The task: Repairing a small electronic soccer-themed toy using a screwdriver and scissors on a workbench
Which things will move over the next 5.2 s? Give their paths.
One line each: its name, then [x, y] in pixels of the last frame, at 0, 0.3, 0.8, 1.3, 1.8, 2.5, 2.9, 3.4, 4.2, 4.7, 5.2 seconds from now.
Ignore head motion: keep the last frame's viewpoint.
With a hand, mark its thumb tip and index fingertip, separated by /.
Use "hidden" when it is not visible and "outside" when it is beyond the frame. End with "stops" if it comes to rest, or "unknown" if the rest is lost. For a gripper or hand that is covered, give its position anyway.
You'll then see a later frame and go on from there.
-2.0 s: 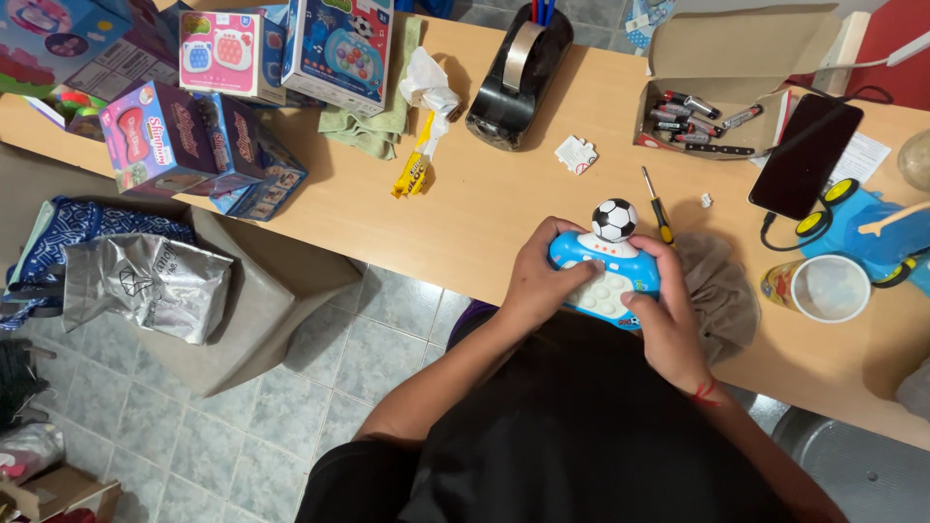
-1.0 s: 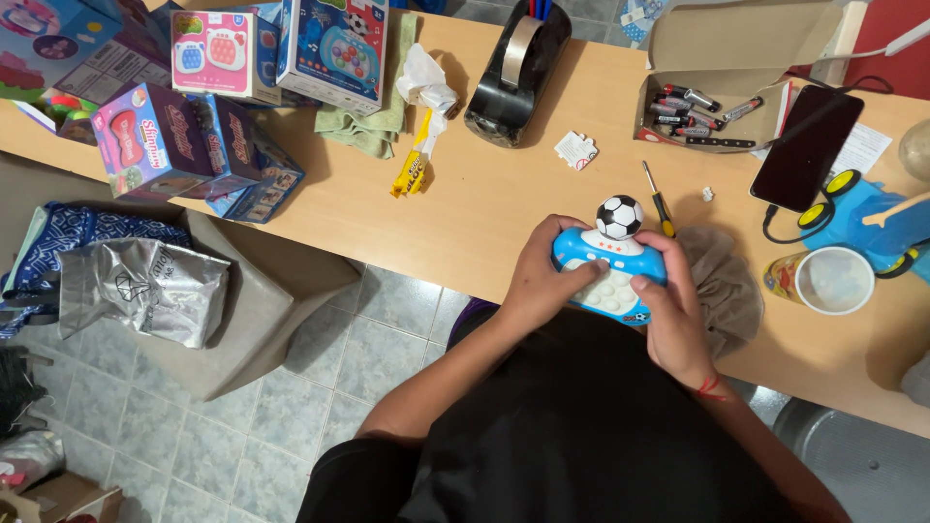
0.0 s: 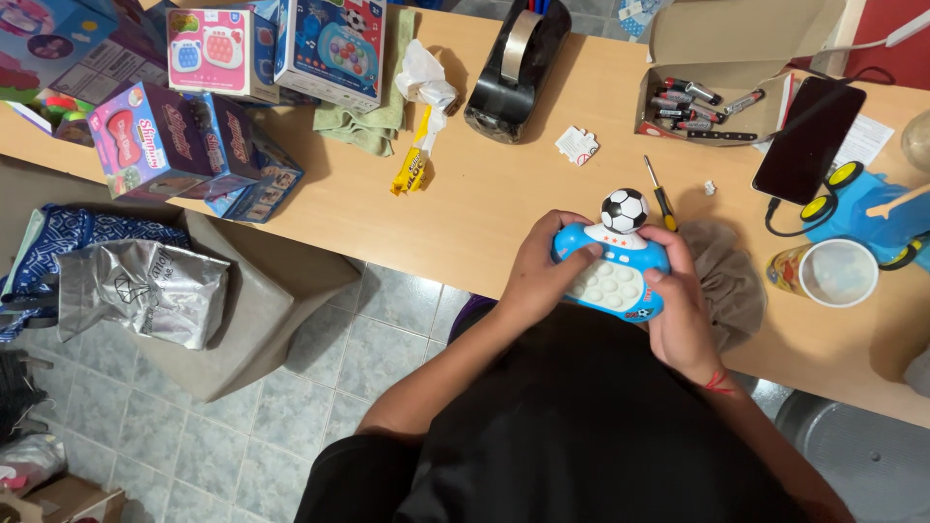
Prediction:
left hand: [600, 247]/[589, 225] [601, 255]/[589, 227] [603, 258]/[588, 227] [616, 267]/[589, 231] [608, 255]/[583, 225] [614, 258]/[587, 227] [613, 259]/[587, 227] [609, 250]/[593, 223] [611, 252]/[585, 224] stops
right hand: [645, 268]/[644, 228] [635, 268]/[646, 231] [630, 261]/[651, 236] [630, 262]/[651, 238] [630, 271]/[637, 234] [627, 261]/[645, 233] [631, 261]/[648, 234] [632, 259]/[650, 234] [639, 263]/[638, 230] [643, 263]/[637, 232] [671, 248]/[637, 234]

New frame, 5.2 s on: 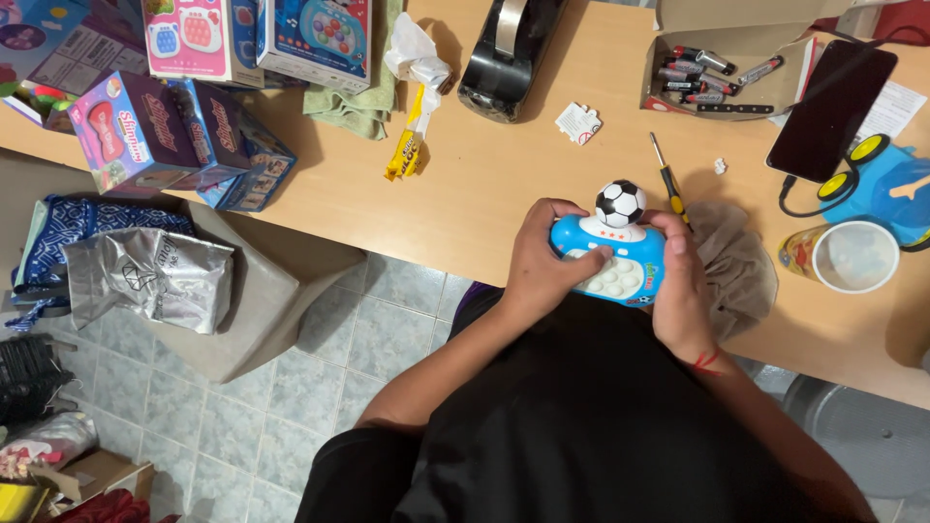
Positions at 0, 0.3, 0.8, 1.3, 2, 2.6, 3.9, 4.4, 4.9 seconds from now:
blue soccer-ball pop-it toy: [607, 256] [608, 253] [602, 257] [525, 228] [452, 212] [448, 193] [452, 195] [463, 199] [468, 192]
yellow wrapper with crumpled white end: [414, 106] [414, 106] [414, 106] [414, 106] [414, 106] [414, 106] [414, 106] [412, 120] [400, 209]
small black battery: hidden hidden hidden [552, 229] [528, 226] [513, 225] hidden [422, 139] [422, 139]
left hand: [609, 251]/[582, 215] [607, 249]/[582, 213] [602, 256]/[580, 215] [518, 214]/[547, 217] [457, 199]/[480, 199] [450, 182]/[471, 195] [453, 172]/[462, 190] [413, 81]/[423, 49] [394, 200]/[397, 162]
right hand: [673, 241]/[638, 224] [670, 231]/[633, 224] [672, 223]/[625, 222] [550, 252]/[554, 230] [474, 205]/[484, 207] [524, 210]/[535, 201] [416, 224]/[449, 196] [429, 239]/[463, 196] [380, 198]/[385, 161]

